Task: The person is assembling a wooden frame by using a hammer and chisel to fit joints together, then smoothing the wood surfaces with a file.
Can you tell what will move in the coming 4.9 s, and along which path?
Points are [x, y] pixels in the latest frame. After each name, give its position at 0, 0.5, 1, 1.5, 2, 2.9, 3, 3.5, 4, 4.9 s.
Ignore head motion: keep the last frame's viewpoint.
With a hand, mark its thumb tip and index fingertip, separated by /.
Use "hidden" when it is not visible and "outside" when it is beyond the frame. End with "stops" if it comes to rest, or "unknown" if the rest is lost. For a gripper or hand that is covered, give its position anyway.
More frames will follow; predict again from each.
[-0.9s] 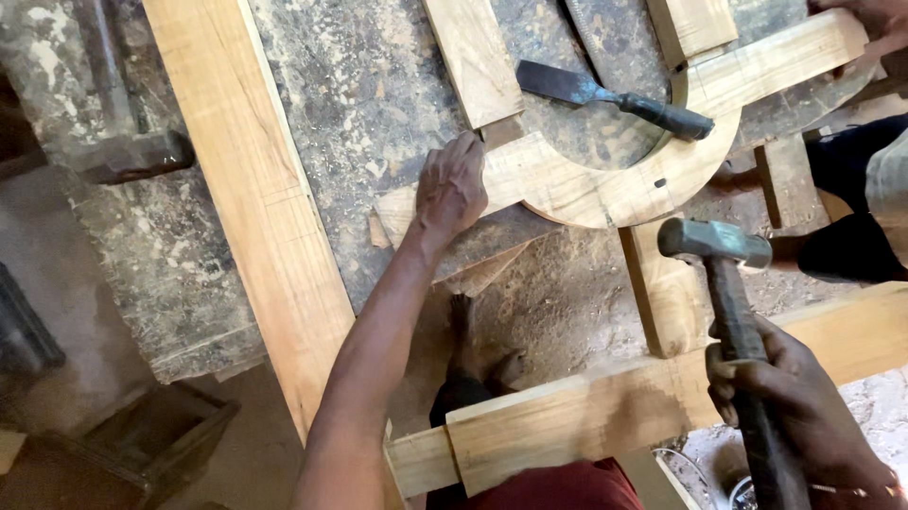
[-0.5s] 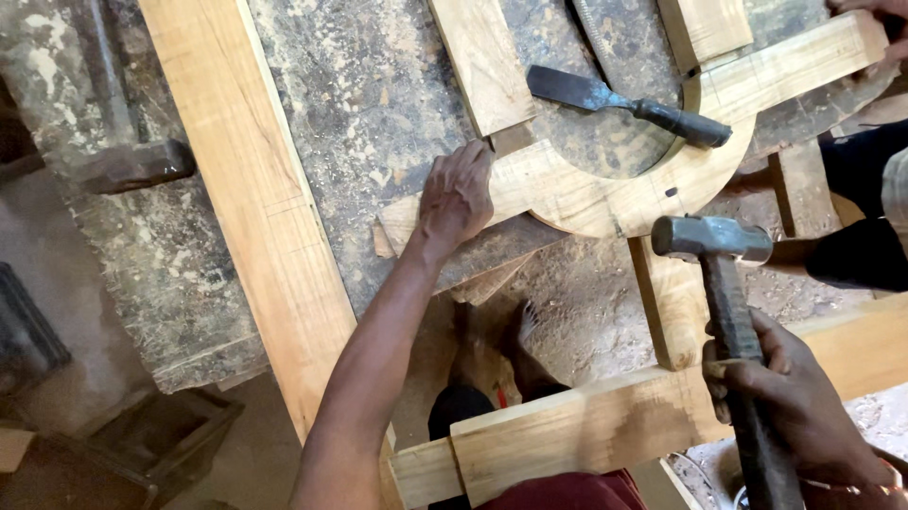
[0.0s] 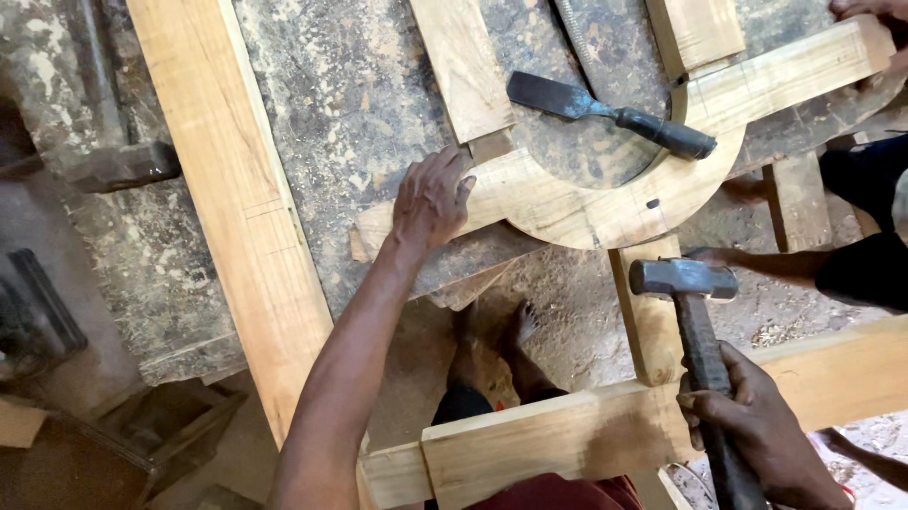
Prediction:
small sledge hammer with dark handle: [698, 337] [688, 317] [739, 369] [781, 504] outside [752, 492] outside [715, 499] [684, 498] outside
left hand: [468, 178]/[467, 161] [464, 179]/[466, 157] [469, 182]/[471, 160] [472, 179]/[472, 158] [471, 178]/[470, 154] [461, 169]/[455, 116] [460, 169]/[459, 113] [465, 166]/[466, 106] [458, 165]/[456, 108] [453, 153]/[451, 98]
right hand: [687, 401]/[688, 365] [677, 371]/[676, 342] [733, 429]/[725, 394] [824, 83]/[798, 18] [863, 91]/[816, 14] [888, 204]/[888, 126] [891, 295]/[907, 226] outside/[719, 487] outside outside

